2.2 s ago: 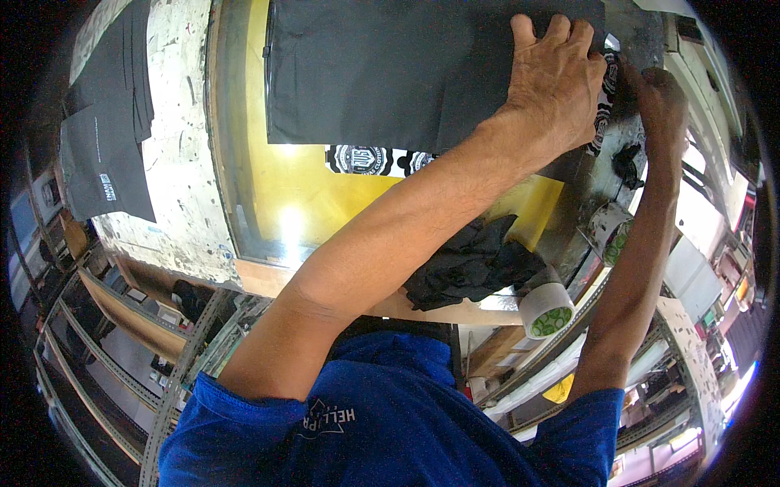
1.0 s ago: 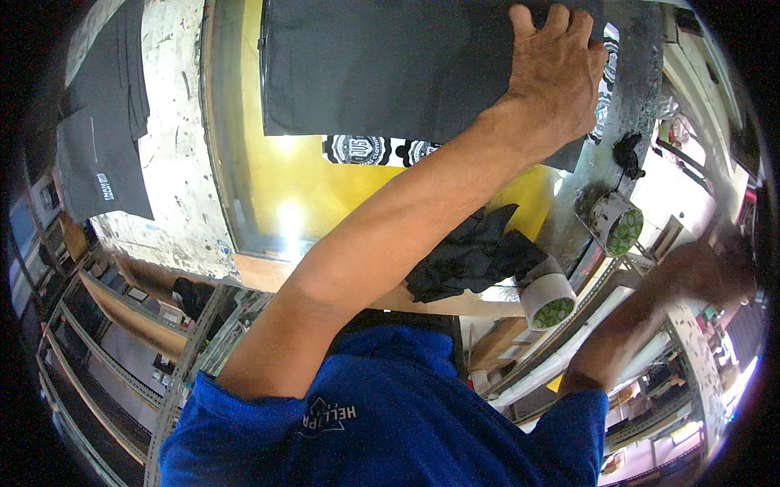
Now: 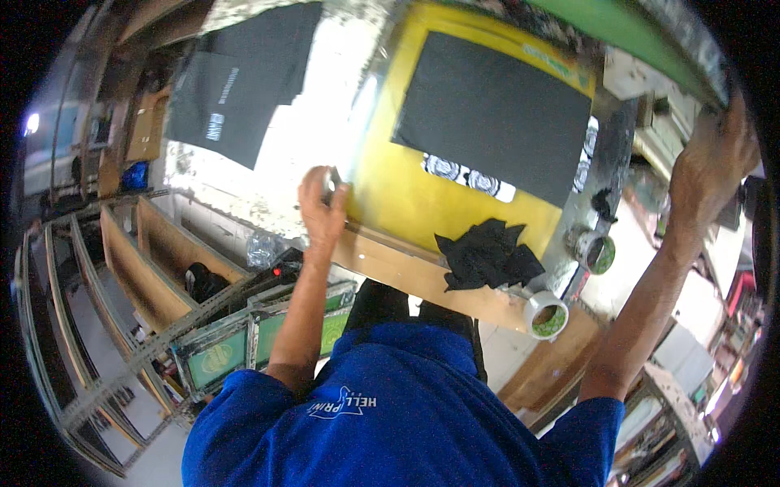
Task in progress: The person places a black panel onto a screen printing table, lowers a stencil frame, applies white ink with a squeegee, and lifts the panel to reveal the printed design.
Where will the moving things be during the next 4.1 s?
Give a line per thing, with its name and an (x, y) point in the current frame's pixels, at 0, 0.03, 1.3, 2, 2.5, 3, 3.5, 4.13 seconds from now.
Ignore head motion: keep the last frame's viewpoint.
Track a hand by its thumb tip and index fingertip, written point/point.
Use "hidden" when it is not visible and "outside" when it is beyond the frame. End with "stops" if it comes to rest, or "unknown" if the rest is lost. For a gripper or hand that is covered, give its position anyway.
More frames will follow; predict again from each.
green mesh screen printing frame: (620, 19) (620, 19) (514, 96) (502, 96) (492, 94) stops
small black cloth wad: (603, 205) (603, 205) (603, 205) (603, 205) (607, 191) (659, 57) hidden hidden
ink-stained tape roll: (592, 251) (592, 251) (596, 251) (563, 259) stops
left hand: (340, 187)/(328, 170) (343, 191)/(331, 174) (375, 135)/(369, 110) (381, 161)/(370, 126) (385, 163)/(359, 129) (389, 176)/(355, 142) (399, 179)/(370, 144) (408, 177)/(373, 134)

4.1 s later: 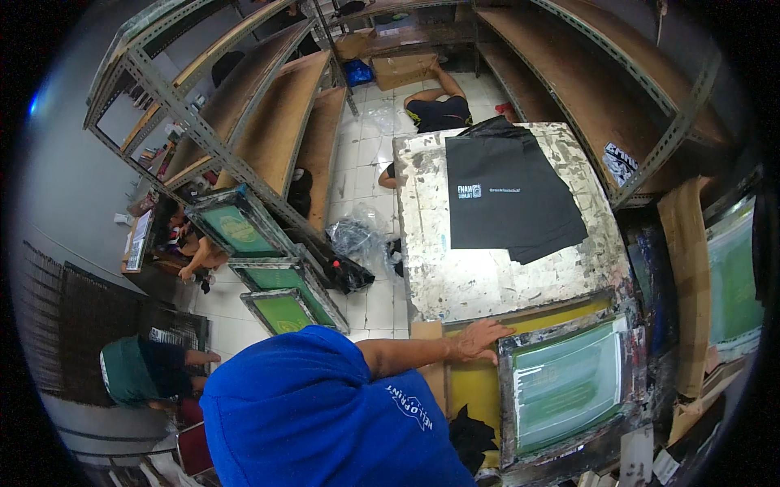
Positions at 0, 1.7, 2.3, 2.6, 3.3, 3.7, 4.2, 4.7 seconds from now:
small black cloth wad: hidden hidden (535, 415) (579, 394) (596, 399) (599, 402) (590, 407) (591, 410)

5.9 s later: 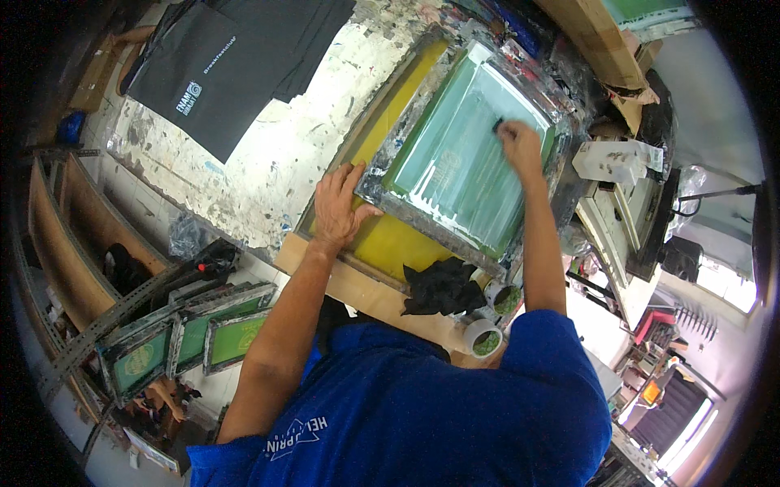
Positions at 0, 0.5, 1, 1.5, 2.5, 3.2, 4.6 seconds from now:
green mesh screen printing frame: (472, 152) (467, 149) (469, 150) (470, 146) (473, 149) (475, 153) (521, 152)
small black cloth wad: (498, 127) (475, 162) (462, 183) (463, 189) (457, 207) (495, 132) hidden
left hand: (386, 212)/(360, 163) (383, 212)/(358, 163) (382, 211)/(357, 163) (381, 212)/(355, 162) (378, 211)/(351, 162) (378, 210)/(350, 161) (392, 175)/(376, 113)
right hand: (501, 135)/(499, 128) (485, 165)/(480, 160) (480, 185)/(476, 181) (482, 194)/(474, 184) (478, 203)/(472, 198) (499, 151)/(492, 143) (512, 183)/(515, 177)

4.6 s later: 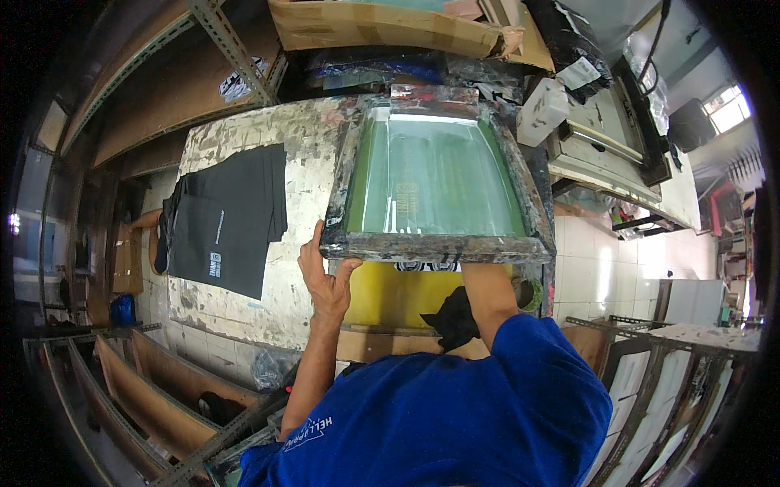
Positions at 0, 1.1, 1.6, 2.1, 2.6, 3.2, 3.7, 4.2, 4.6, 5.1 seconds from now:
green mesh screen printing frame: (435, 177) (430, 180) (434, 183) (436, 180) (428, 192) (422, 195) (424, 195) (435, 197) (441, 182) (441, 174)
small black cloth wad: hidden hidden hidden hidden (498, 241) (432, 204) (444, 191) (549, 230) (543, 239) (535, 251)
left hand: (355, 256)/(319, 223) (361, 265)/(323, 233) (358, 263)/(322, 233) (363, 260)/(321, 227) (375, 278)/(334, 249) (383, 285)/(347, 256) (382, 285)/(347, 256) (370, 270)/(335, 244) (346, 234)/(320, 208) (345, 234)/(319, 206)
right hand: (478, 196)/(480, 189) (464, 218)/(468, 209) (452, 218)/(457, 209) (457, 241)/(460, 227) (505, 250)/(504, 247) (445, 210)/(438, 208) (459, 198)/(451, 196) (552, 235)/(548, 226) (442, 324)/(457, 306) (455, 314)/(457, 295)

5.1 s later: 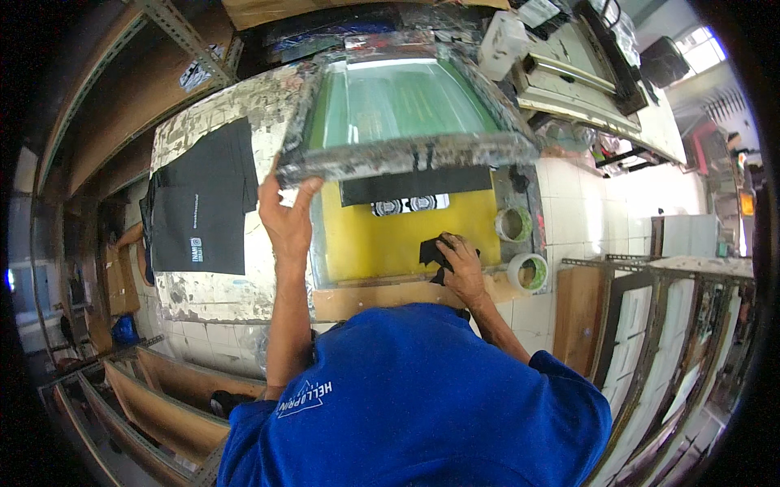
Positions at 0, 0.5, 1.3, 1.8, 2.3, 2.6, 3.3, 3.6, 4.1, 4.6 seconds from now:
green mesh screen printing frame: (405, 107) (401, 118) (391, 128) (391, 126) (395, 114) (351, 112) (406, 32) (413, 26) (420, 14) (394, 48)
large crumpled black rag: (441, 256) hidden hidden (455, 222) (450, 274) (458, 275) stops
white printed paper sheet: hidden hidden hidden hidden hidden hidden (336, 266) (339, 239) (332, 248) (297, 323)
left hand: (315, 182)/(286, 159) (339, 216)/(302, 179) (347, 232)/(307, 199) (343, 220)/(306, 191) (330, 163)/(287, 138) (312, 144)/(260, 139) (338, 279)/(331, 285) (330, 235)/(316, 249) (314, 250)/(315, 249) (303, 335)/(296, 333)
right hand: (445, 258)/(444, 237) (473, 143)/(454, 135) (469, 174)/(449, 166) (477, 194)/(442, 182) (442, 285)/(445, 242) (455, 139)/(475, 83) (499, 52)/outside (501, 51)/outside (521, 43)/outside (489, 82)/(521, 18)

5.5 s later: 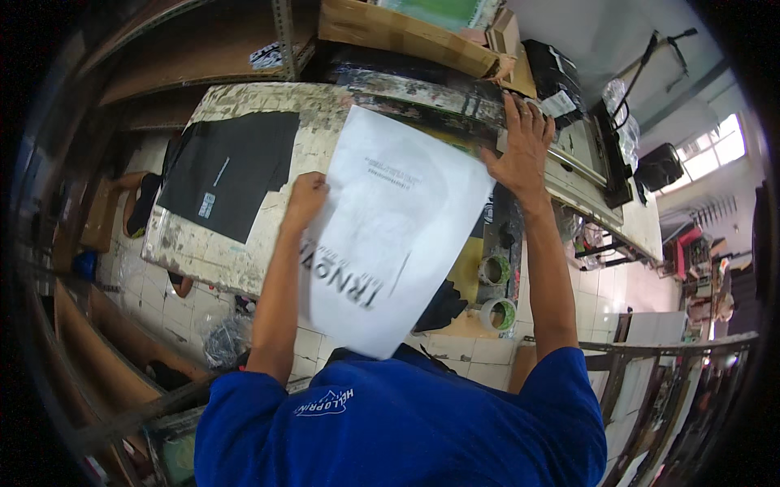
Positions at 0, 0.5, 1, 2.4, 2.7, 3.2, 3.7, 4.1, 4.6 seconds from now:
green mesh screen printing frame: (433, 97) (439, 104) (425, 162) (417, 179) (419, 173) (422, 172) (421, 180) (414, 179) (420, 168)
white printed paper sheet: (390, 231) (426, 200) (414, 236) stops
ink-stained squeegee: (440, 101) (440, 101) (440, 101) (434, 120) (434, 196) (430, 205) (435, 165) (434, 112) (427, 95)
left hand: (326, 188)/(326, 183) (375, 170)/(370, 162) (378, 223)/(345, 188) (375, 249)/(347, 214) (377, 247)/(347, 211) (376, 246)/(348, 211) (371, 252)/(348, 219) (373, 250)/(347, 218) (375, 232)/(342, 203)
right hand: (485, 148)/(508, 93) (484, 151)/(511, 103) (455, 217)/(472, 184) (439, 130)/(432, 119) (437, 212)/(427, 204) (433, 227)/(420, 190) (437, 186)/(432, 152) (436, 130)/(433, 100) (448, 191)/(447, 142)

